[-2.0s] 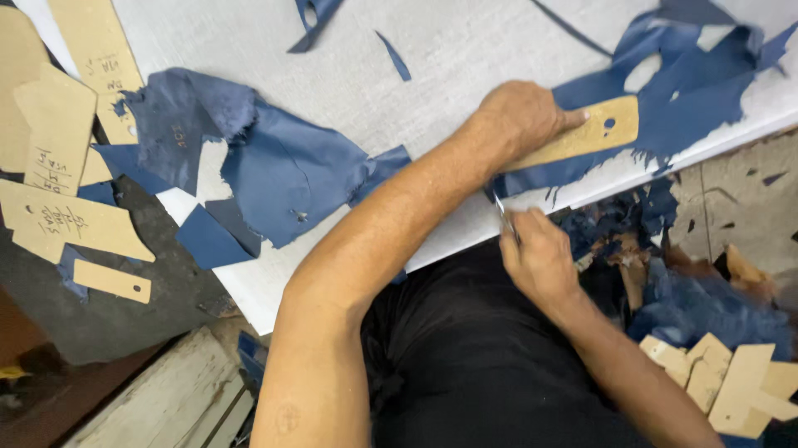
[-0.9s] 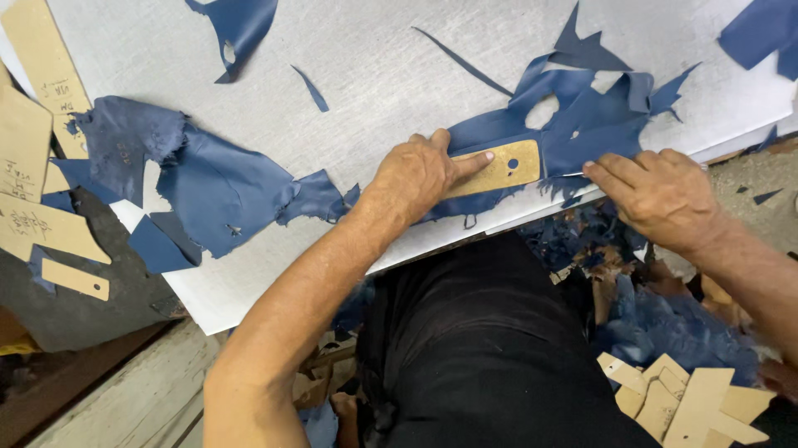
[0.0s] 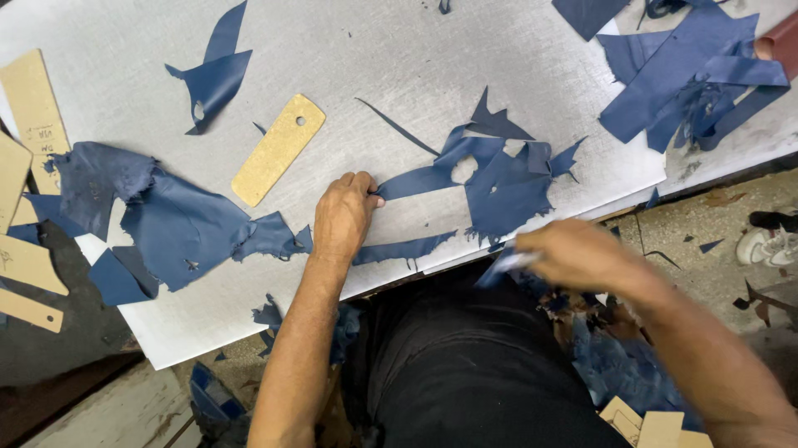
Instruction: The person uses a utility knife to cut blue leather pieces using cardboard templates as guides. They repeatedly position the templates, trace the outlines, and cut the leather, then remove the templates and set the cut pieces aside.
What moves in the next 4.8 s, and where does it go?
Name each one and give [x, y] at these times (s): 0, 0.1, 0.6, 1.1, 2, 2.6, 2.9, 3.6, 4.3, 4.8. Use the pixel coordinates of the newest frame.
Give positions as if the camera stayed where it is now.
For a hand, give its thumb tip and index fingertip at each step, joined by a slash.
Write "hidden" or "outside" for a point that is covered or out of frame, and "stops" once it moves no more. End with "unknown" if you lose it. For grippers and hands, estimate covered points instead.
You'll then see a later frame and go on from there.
utility knife: [514, 261] [678, 108] [428, 298] [267, 206] [411, 256] [434, 290] [493, 255] [547, 50] [553, 106] [590, 96]
blue leather scrap with holes: [493, 187] [494, 184] [395, 277] hidden hidden hidden hidden hidden hidden hidden
short blue leather strip: [496, 269] [631, 97] hidden hidden hidden hidden hidden hidden hidden hidden
large ragged blue leather piece: [168, 214] [168, 214] [168, 214] [168, 214] [285, 242] [386, 266] [417, 261] [374, 121] [395, 127] [408, 143]
left hand: [381, 199]/[370, 189] [381, 196]/[371, 191] [344, 343]/[347, 340] [220, 346]/[214, 338] unknown
right hand: [519, 253]/[517, 251] [619, 107]/[641, 86] [439, 292]/[434, 290] [269, 219]/[268, 195] [419, 268]/[421, 260] [431, 284]/[420, 273] [508, 244]/[484, 236] [534, 63]/[548, 38] [520, 107]/[539, 120] [556, 109]/[562, 118]

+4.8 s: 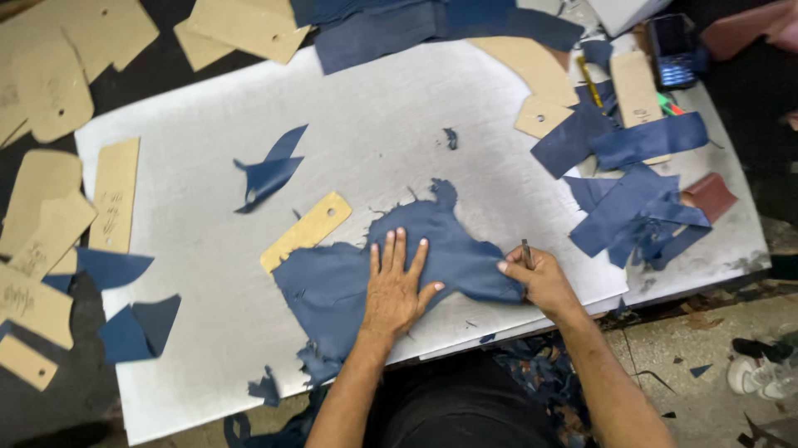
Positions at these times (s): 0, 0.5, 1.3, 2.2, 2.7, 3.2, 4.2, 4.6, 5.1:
utility knife: [526, 255] [547, 224] [371, 211] [378, 246] [367, 223] [525, 258] [528, 238] [480, 392] [460, 282]
large ragged blue leather piece: [393, 274] [383, 262] [360, 287] stops
wide rounded cardboard template: [41, 189] [41, 189] [41, 189] [99, 226] [113, 217] [300, 347] [460, 266] [463, 241] [428, 261]
left hand: [450, 290]/[431, 241] [444, 300]/[433, 252] [348, 270]/[331, 235] [120, 271]/[63, 260] [93, 257]/[66, 245] [287, 379]/[284, 365] [410, 344]/[407, 329] [375, 335]/[374, 313] [394, 323]/[382, 301]
right hand: [503, 262]/[509, 269] [520, 240]/[518, 246] [378, 215]/[390, 216] [377, 243]/[383, 235] [368, 221]/[377, 224] [502, 264]/[508, 270] [516, 246]/[513, 239] [483, 374]/[468, 374] [464, 291]/[457, 272]

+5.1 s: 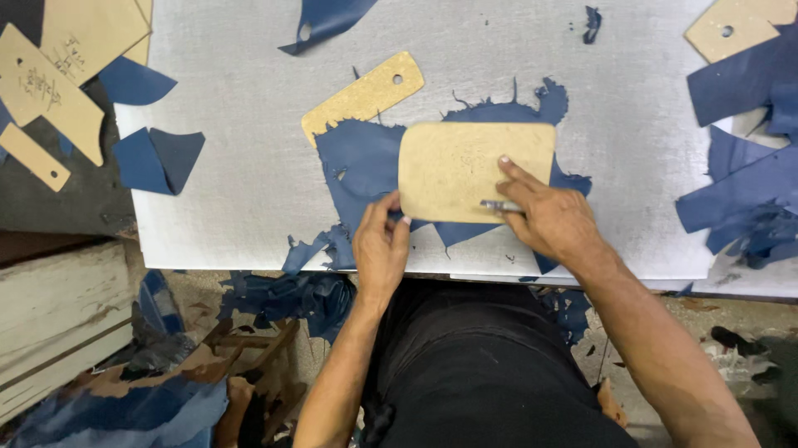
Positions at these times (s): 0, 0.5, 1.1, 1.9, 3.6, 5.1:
utility knife: [501, 207] [491, 206] [504, 199] [616, 192] hidden [574, 172]
large ragged blue leather piece: [380, 168] [380, 168] [380, 168] [401, 187] [396, 145] [396, 145]
wide rounded cardboard template: [476, 172] [492, 177] [486, 173] [492, 182] hidden hidden
long labeled cardboard template with slanted end: [141, 31] [141, 31] [141, 31] [141, 31] outside [402, 164]
left hand: [409, 226]/[404, 198] [442, 261]/[436, 231] [410, 251]/[412, 214] [349, 188]/[332, 192] [209, 58]/[185, 34] [430, 230]/[418, 173]
right hand: [501, 219]/[502, 194] [497, 219]/[499, 173] [503, 209]/[499, 175] [575, 181]/[588, 165] [571, 169]/[578, 158] [559, 171]/[563, 169]

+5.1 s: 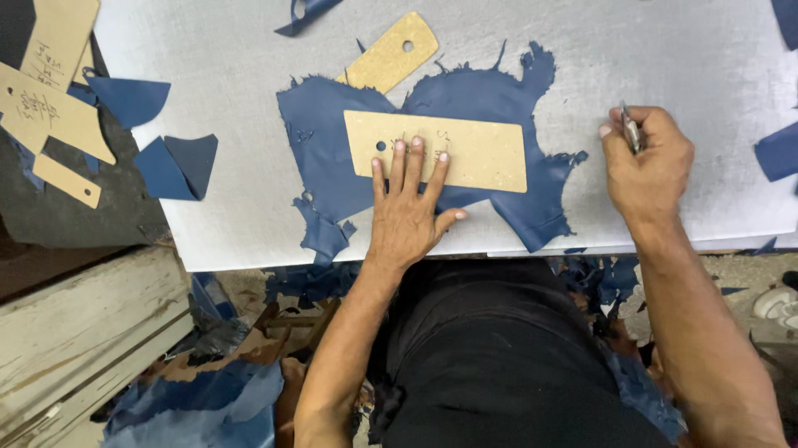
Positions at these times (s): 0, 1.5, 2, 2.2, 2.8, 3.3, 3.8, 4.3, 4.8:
utility knife: [630, 129] [566, 236] [542, 223] [530, 226] [600, 205] [584, 174] [389, 121] [388, 97] [407, 109]
narrow yellow template with hole: [390, 55] [390, 55] [390, 55] [390, 55] [390, 55] [390, 55] [390, 55] [362, 56] [366, 23]
long labeled cardboard template with slanted end: [435, 151] [449, 158] [469, 165] [466, 161] [450, 160] [442, 155] [445, 152] [434, 157] [434, 154]
left hand: [471, 215]/[450, 155] [344, 184]/[352, 162] [400, 221]/[399, 188] [391, 213]/[394, 181] [448, 233]/[438, 176] [450, 228]/[442, 169] [443, 225]/[440, 171] [443, 225]/[446, 168] [444, 232]/[440, 164]
right hand: [612, 131]/[617, 127] [554, 213]/[561, 203] [545, 203]/[547, 198] [539, 213]/[538, 198] [581, 182]/[598, 177] [585, 168]/[584, 177] [416, 131]/[405, 116] [408, 95]/[381, 57] [424, 116]/[407, 97]

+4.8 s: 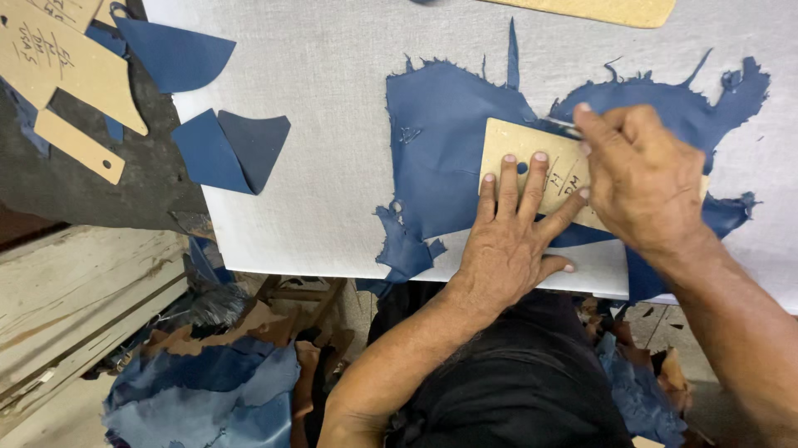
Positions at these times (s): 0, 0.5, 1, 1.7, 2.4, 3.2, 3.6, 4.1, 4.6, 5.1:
utility knife: [564, 126] [542, 141] [683, 210] [670, 303] [486, 206] [639, 245] [709, 263] [728, 249] [678, 235] outside
long labeled cardboard template with slanted end: [574, 178] [561, 188] [551, 191] [580, 195] [604, 210] [596, 198] [590, 190] [588, 184] outside outside
long blue leather panel with slanted end: hidden hidden hidden hidden hidden hidden hidden [621, 227] [636, 197] outside
left hand: [573, 273]/[583, 194] [573, 265]/[579, 205] [589, 264]/[612, 205] [574, 197]/[576, 181] [575, 170]/[589, 180] [516, 163]/[615, 178] [519, 173]/[623, 177] [558, 197]/[583, 150] [619, 203]/[664, 119] [506, 25]/[498, 22]
right hand: [586, 138]/[570, 111] [579, 189]/[571, 139] [682, 233]/[697, 215] [662, 315]/[678, 304] [471, 210]/[479, 202] [529, 248]/[519, 220] [753, 281]/[740, 258] [696, 238]/[715, 226] [658, 229]/[671, 233] outside

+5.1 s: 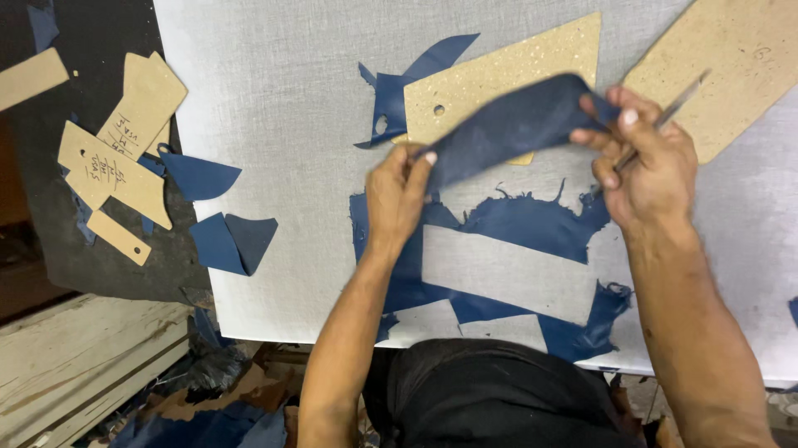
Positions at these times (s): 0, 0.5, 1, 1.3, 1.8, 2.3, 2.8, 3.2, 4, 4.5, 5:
utility knife: [661, 121] [584, 192] [596, 195] [521, 184] [457, 177] [577, 205] [572, 207] [568, 212] [557, 222] [648, 262] [585, 257]
large ragged blue leather piece: [499, 228] [499, 228] [499, 228] [499, 228] [415, 232] [479, 243] [491, 262] [480, 284] [467, 253] [498, 273] [465, 273]
long blue leather panel with slanted end: [514, 124] [524, 96] hidden hidden hidden hidden hidden hidden hidden hidden hidden
thin ragged blue leather scrap: hidden hidden hidden hidden [304, 280] [324, 311] [324, 311] [324, 311] [324, 311] [324, 311] [372, 289]
left hand: [428, 163]/[426, 158] [436, 129]/[418, 111] [305, 181]/[303, 162] [340, 325]/[315, 318] [302, 285]/[279, 271] [412, 240]/[387, 214] [405, 254]/[391, 257] [355, 289]/[353, 275] [420, 290]/[428, 265] [386, 285]/[392, 272] [357, 274]/[347, 262]
right hand: [626, 113]/[614, 96] [583, 190]/[578, 168] [602, 199]/[594, 187] [522, 195]/[516, 183] [456, 195]/[472, 185] [549, 213]/[575, 211] [555, 225]/[581, 224] [568, 254]/[585, 251] [531, 224]/[546, 229] [611, 270]/[639, 274] [546, 272]/[590, 265]

